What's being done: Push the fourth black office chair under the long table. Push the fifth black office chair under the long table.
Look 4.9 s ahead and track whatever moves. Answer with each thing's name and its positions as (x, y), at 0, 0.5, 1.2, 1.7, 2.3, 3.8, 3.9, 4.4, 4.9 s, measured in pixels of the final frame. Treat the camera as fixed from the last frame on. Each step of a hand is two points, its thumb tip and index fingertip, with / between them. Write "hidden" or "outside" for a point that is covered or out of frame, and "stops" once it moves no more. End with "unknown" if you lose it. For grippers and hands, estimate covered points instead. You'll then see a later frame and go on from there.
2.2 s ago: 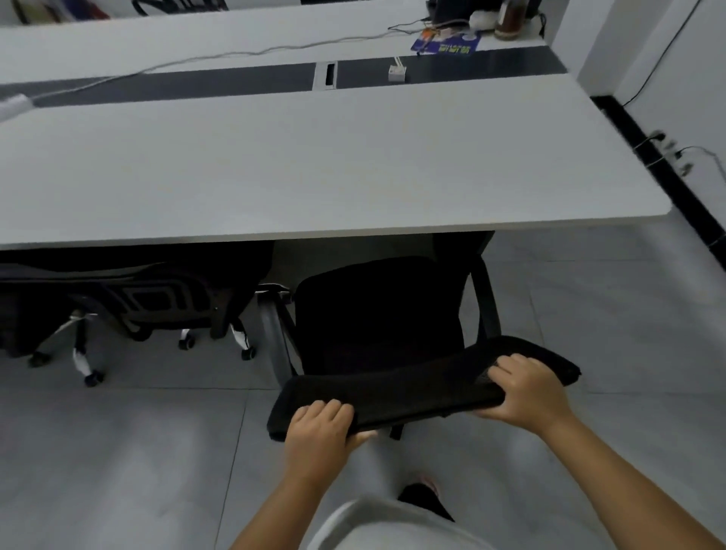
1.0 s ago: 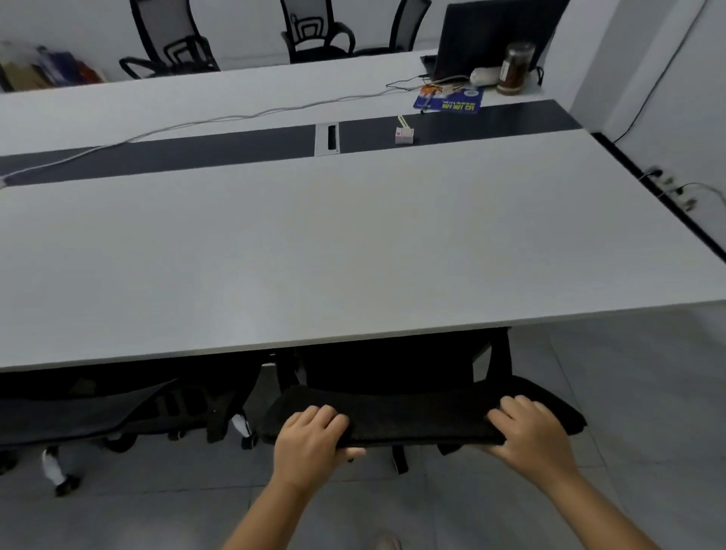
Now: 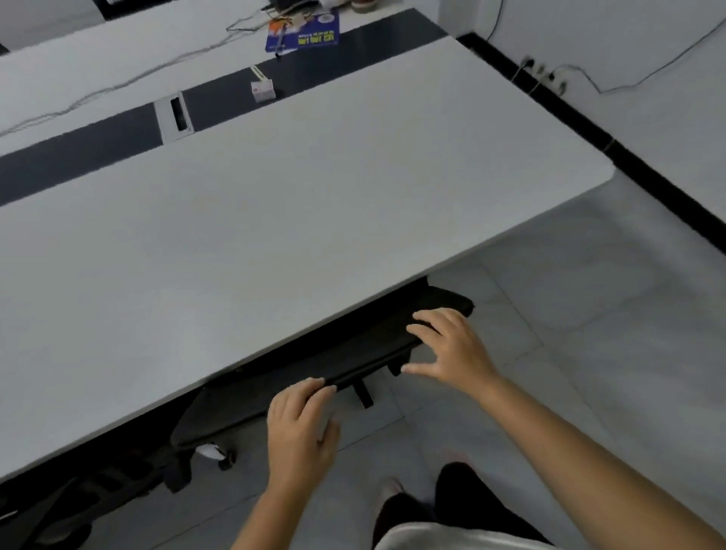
left hand: (337, 404)/(334, 386) (568, 378)/(564, 355) (692, 137)/(689, 126) (634, 50)/(632, 39) outside outside outside outside outside
right hand: (396, 358)/(410, 329) (702, 436)/(704, 411) outside outside outside outside outside outside outside

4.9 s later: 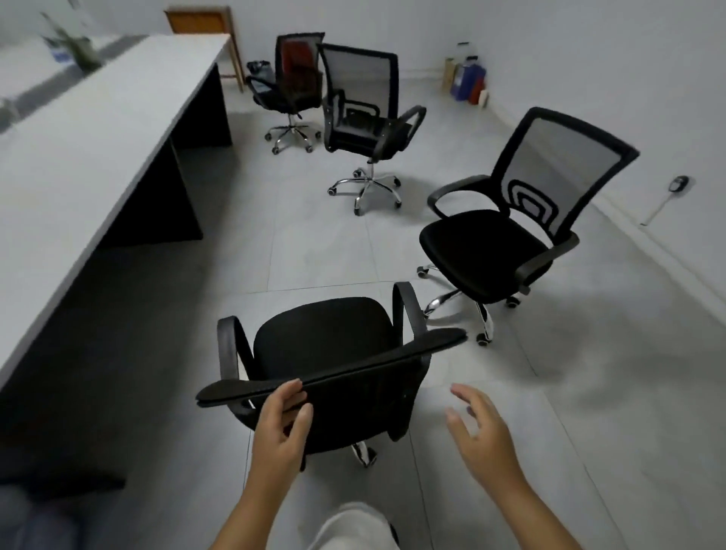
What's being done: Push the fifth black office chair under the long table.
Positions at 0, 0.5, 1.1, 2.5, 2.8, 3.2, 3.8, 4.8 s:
black mesh office chair: (329, 369) (336, 351) (340, 331) (276, 263) (274, 257) (277, 249) (220, 248) (105, 276)
left hand: (312, 406)/(305, 383) (286, 352)/(291, 384) (375, 321)/(355, 354) (303, 232)/(299, 263) (317, 230)/(315, 252) (316, 208)/(315, 236) (233, 228)/(234, 262) (70, 275)/(66, 313)
right hand: (441, 404)/(442, 389) (394, 335)/(410, 346) (402, 283)/(412, 272) (310, 204)/(316, 203) (308, 195)/(309, 194) (301, 179)/(302, 180) (243, 194)/(252, 197) (105, 223)/(131, 225)

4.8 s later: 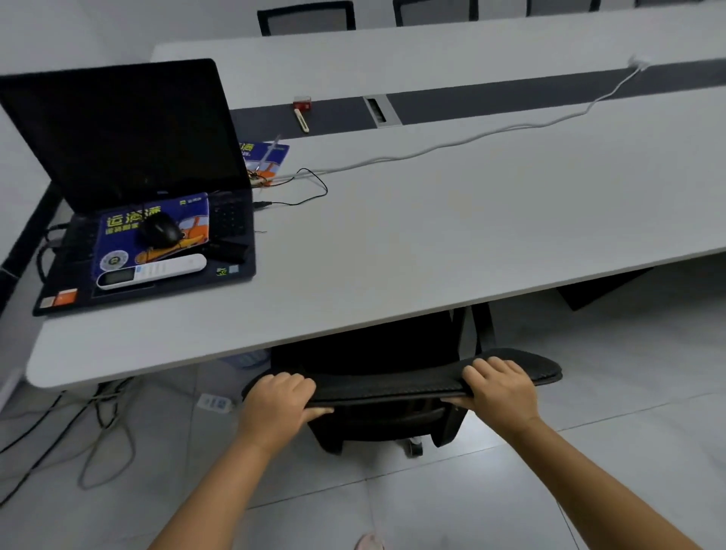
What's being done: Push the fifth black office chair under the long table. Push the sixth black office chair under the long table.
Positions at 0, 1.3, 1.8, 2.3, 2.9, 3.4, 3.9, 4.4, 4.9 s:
black mesh office chair: (386, 380) (373, 364) (404, 369) stops
left hand: (336, 391)/(298, 401) (467, 347)/(468, 344) outside outside unknown
right hand: (442, 376)/(472, 382) (489, 339)/(488, 334) outside unknown

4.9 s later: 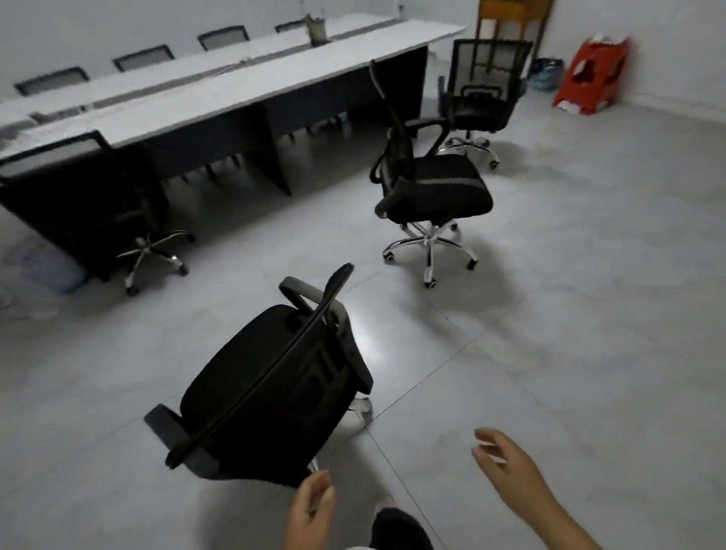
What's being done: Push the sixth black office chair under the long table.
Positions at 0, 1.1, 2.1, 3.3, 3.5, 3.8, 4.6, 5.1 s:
black mesh office chair: (272, 386) (237, 309) (212, 200) (162, 151) (161, 144) (164, 133) (154, 106) (185, 94)
left hand: (333, 495)/(334, 480) (244, 359)/(233, 396) (208, 238)/(192, 255) (153, 177)/(141, 189) (146, 167)/(137, 182) (148, 161)/(136, 164) (155, 126)/(147, 133) (184, 109)/(175, 115)
right hand: (471, 454)/(470, 438) (292, 313)/(321, 305) (251, 219)/(275, 217) (196, 175)/(214, 173) (187, 166)/(205, 166) (181, 152)/(199, 152) (178, 113)/(199, 120) (204, 96)/(222, 104)

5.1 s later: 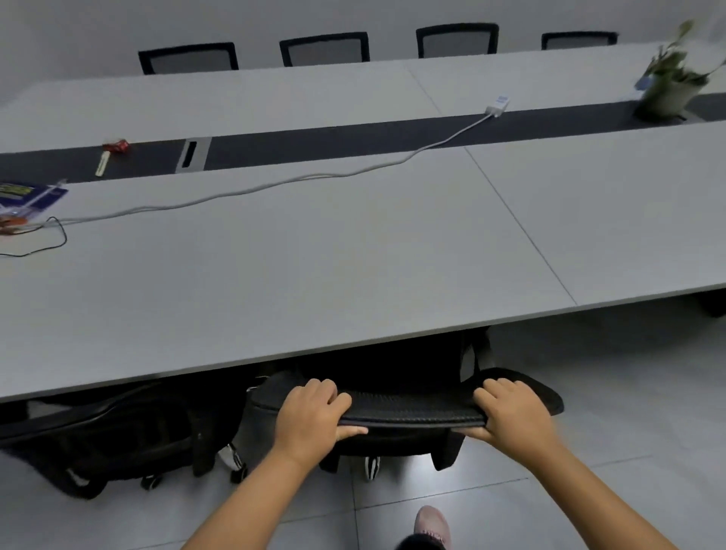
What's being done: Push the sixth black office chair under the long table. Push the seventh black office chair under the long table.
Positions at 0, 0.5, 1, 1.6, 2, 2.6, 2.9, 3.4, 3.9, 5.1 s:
black mesh office chair: (397, 403) (432, 380) stops
left hand: (366, 425)/(333, 414) (448, 364)/(412, 362) (443, 372)/(411, 365) outside outside unknown
right hand: (450, 411)/(487, 415) (509, 349)/(541, 348) (514, 343)/(540, 348) outside unknown

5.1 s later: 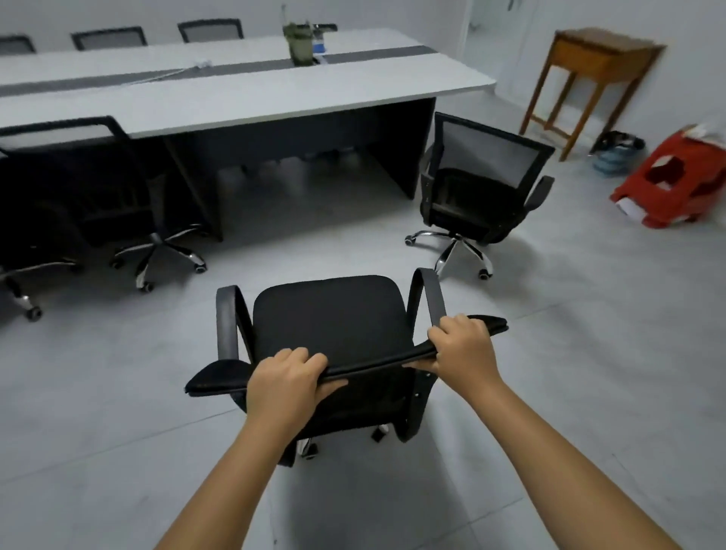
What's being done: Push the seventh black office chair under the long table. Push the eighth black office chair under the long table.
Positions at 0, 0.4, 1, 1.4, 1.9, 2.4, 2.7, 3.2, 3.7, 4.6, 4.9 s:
black mesh office chair: (335, 357) (344, 356) (307, 295) (288, 247) (284, 200) (267, 169) (255, 165) (245, 158) (245, 157) hidden hidden
left hand: (344, 372)/(309, 381) (351, 355)/(310, 372) (301, 225)/(271, 236) (246, 175)/(221, 188) (254, 127)/(237, 140) (237, 90)/(221, 106) (220, 83)/(206, 99) (219, 82)/(204, 87) (240, 87)/(234, 84) (394, 208)/(403, 205) (455, 231)/(465, 225)
right hand: (399, 351)/(443, 350) (406, 340)/(442, 339) (340, 219)/(372, 217) (283, 173)/(313, 182) (283, 124)/(306, 132) (261, 92)/(282, 100) (244, 83)/(263, 90) (240, 80)/(255, 83) (251, 81)/(258, 84) (383, 198)/(405, 213) (462, 232)/(476, 270)

